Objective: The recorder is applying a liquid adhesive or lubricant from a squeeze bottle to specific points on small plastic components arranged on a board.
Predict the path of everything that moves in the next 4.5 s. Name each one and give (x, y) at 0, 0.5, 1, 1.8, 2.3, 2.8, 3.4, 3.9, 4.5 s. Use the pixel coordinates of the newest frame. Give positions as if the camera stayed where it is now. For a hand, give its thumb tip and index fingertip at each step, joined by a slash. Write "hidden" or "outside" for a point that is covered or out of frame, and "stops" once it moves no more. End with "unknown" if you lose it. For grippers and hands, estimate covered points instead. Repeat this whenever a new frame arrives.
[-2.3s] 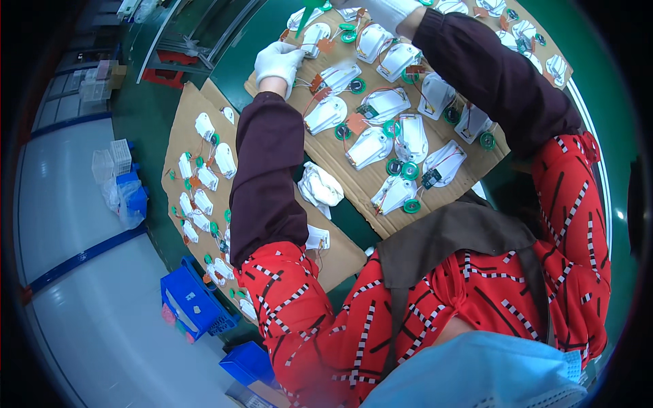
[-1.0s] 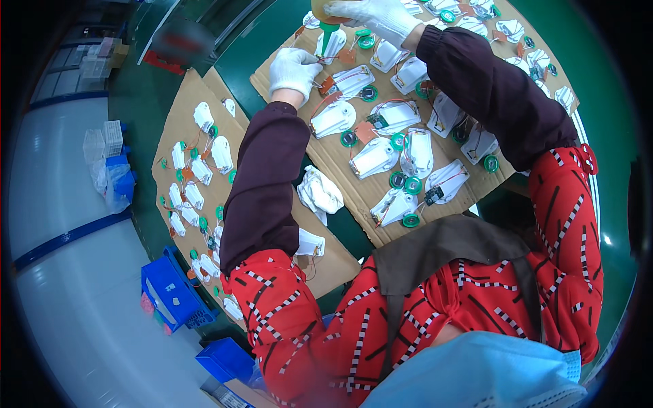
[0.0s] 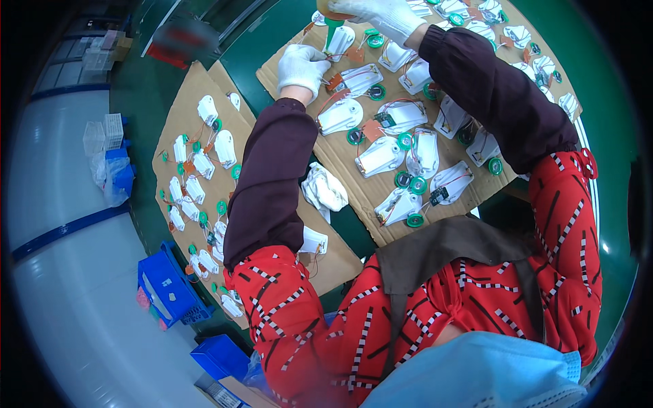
squeeze bottle with green nozzle: (336, 9) (349, 11) hidden hidden (516, 0) (554, 183) (555, 172) stops
white plastic component with wires: (318, 18) (318, 18) (318, 18) (338, 11) (314, 70) hidden hidden hidden hidden
left hand: (327, 64)/(320, 60) (328, 64)/(322, 60) (317, 60)/(319, 54) (321, 22)/(316, 15) (277, 79)/(266, 79) (279, 71)/(261, 64) (285, 70)/(265, 66) (264, 81)/(252, 67) (273, 86)/(259, 70)

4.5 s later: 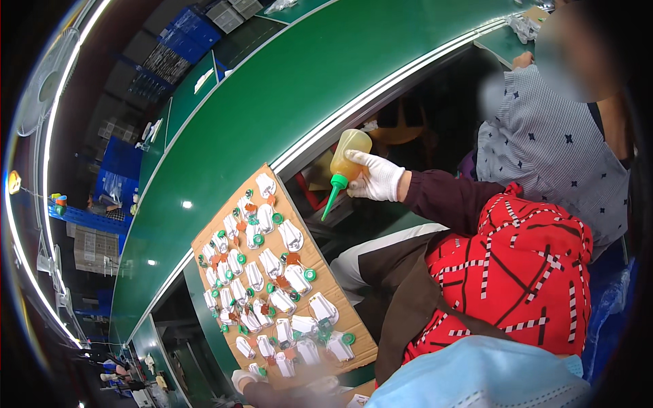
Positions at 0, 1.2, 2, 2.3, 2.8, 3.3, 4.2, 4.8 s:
squeeze bottle with green nozzle: (350, 156) (346, 166) (332, 177) (331, 175) (329, 177) (311, 194) (209, 331) (208, 347)
left hand: (265, 376)/(249, 379) (257, 371)/(246, 376) (260, 373)/(247, 377) (263, 374)/(248, 377) (261, 362)/(252, 367) (251, 362)/(250, 365) (244, 357)/(244, 357) (240, 359)/(237, 360)
right hand: (347, 152)/(339, 165) (345, 159)/(337, 174) (330, 171)/(322, 187) (329, 172)/(322, 186) (328, 171)/(317, 182) (311, 183)/(302, 205) (200, 328)/(200, 329) (219, 362)/(209, 349)

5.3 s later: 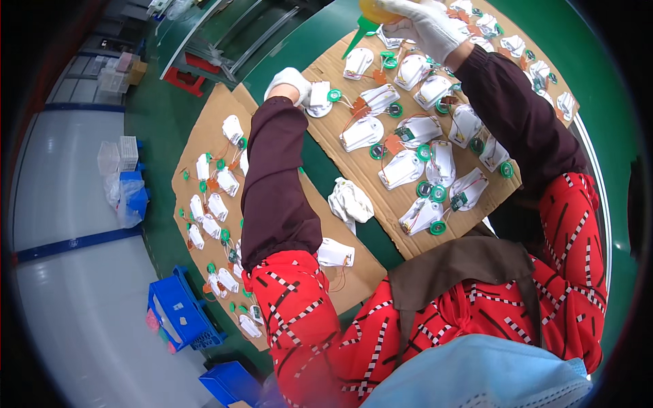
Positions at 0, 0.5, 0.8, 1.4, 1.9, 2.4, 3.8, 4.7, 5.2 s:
squeeze bottle with green nozzle: (382, 9) outside outside (347, 19) (306, 49) (298, 56) (301, 49) (304, 53) (376, 23)
white plastic component with wires: (319, 99) (311, 107) (310, 106) (317, 84) stops
left hand: (308, 87)/(302, 86) (317, 98)/(319, 89) (295, 92)/(289, 93) (301, 85)/(299, 91) (295, 89)/(298, 93) (300, 87)/(305, 92) stops
right hand: (380, 2)/outside (391, 4)/(383, 3) outside/(393, 2) (342, 9)/(340, 10) (303, 44)/(303, 35) (294, 58)/(289, 37) (295, 56)/(291, 40) (295, 66)/(291, 39) outside

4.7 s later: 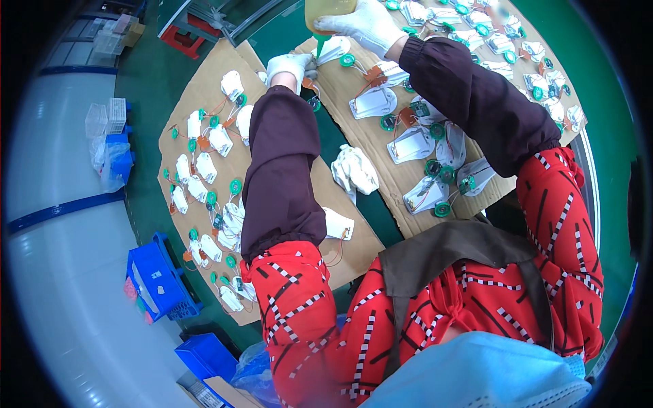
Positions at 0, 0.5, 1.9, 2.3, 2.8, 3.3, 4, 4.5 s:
squeeze bottle with green nozzle: (329, 13) outside (586, 138) (588, 138) (591, 143) (592, 96) outside (488, 0)
white plastic component with wires: (334, 49) (335, 49) (357, 41) (357, 41) (357, 41) (357, 41) hidden hidden
left hand: (312, 54)/(311, 59) (311, 51)/(309, 58) (291, 59)/(275, 54) (357, 10)/(346, 8) (388, 13)/(373, 9) (399, 15)/(379, 14) (384, 20)/(380, 16) (381, 16)/(373, 13)
right hand: (318, 24)/outside outside (590, 145)/(578, 123) (592, 147)/(580, 127) (594, 148)/(586, 129) (596, 99)/(583, 78) outside outside

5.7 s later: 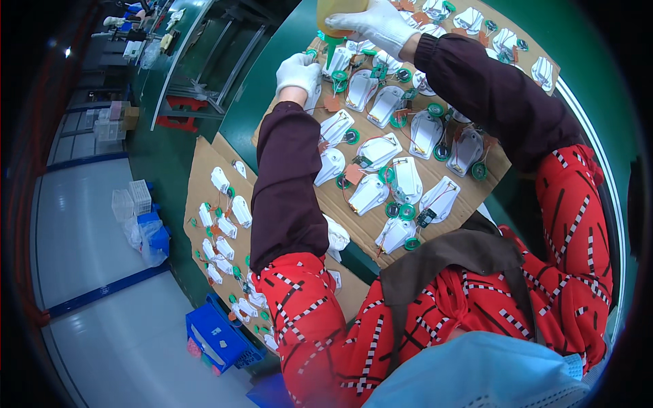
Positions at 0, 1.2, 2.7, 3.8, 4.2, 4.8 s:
squeeze bottle with green nozzle: (341, 14) (334, 29) (326, 38) (464, 2) (517, 5) outside
white plastic component with wires: (338, 21) (338, 21) (338, 21) (338, 21) (343, 23) (353, 39)
left hand: (315, 65)/(312, 63) (310, 74)/(305, 70) (304, 82)/(302, 80) (308, 59)/(297, 51) (333, 27)/(326, 20) (339, 42)/(337, 38)
right hand: (335, 19)/(342, 9) (328, 39)/(328, 27) (314, 47)/(313, 31) outside unknown

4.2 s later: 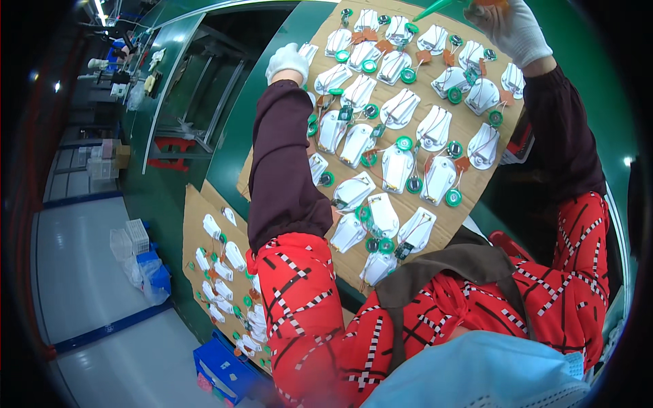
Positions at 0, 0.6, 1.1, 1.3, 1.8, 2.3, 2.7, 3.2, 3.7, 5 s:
squeeze bottle with green nozzle: (480, 4) (392, 13) (334, 20) (323, 24) (318, 26) (321, 28) (323, 29) (319, 31) (315, 31) (321, 29)
white plastic component with wires: (306, 54) (317, 70) (320, 72) stops
left hand: (300, 57)/(293, 50) (307, 71)/(306, 67) (302, 53)/(295, 55) (302, 52)/(294, 54) (328, 64)/(306, 66) (331, 66)/(305, 69) (328, 67)/(306, 68) (325, 71)/(307, 67) (326, 69)/(307, 67) (328, 74)/(311, 69)
right hand: outside outside (328, 23)/(326, 17) (316, 32)/(313, 20) (310, 35)/(303, 18) (313, 39)/(306, 25) (314, 41)/(308, 25) (311, 44)/(309, 30) (307, 42)/(301, 23) (320, 25)/(318, 11)

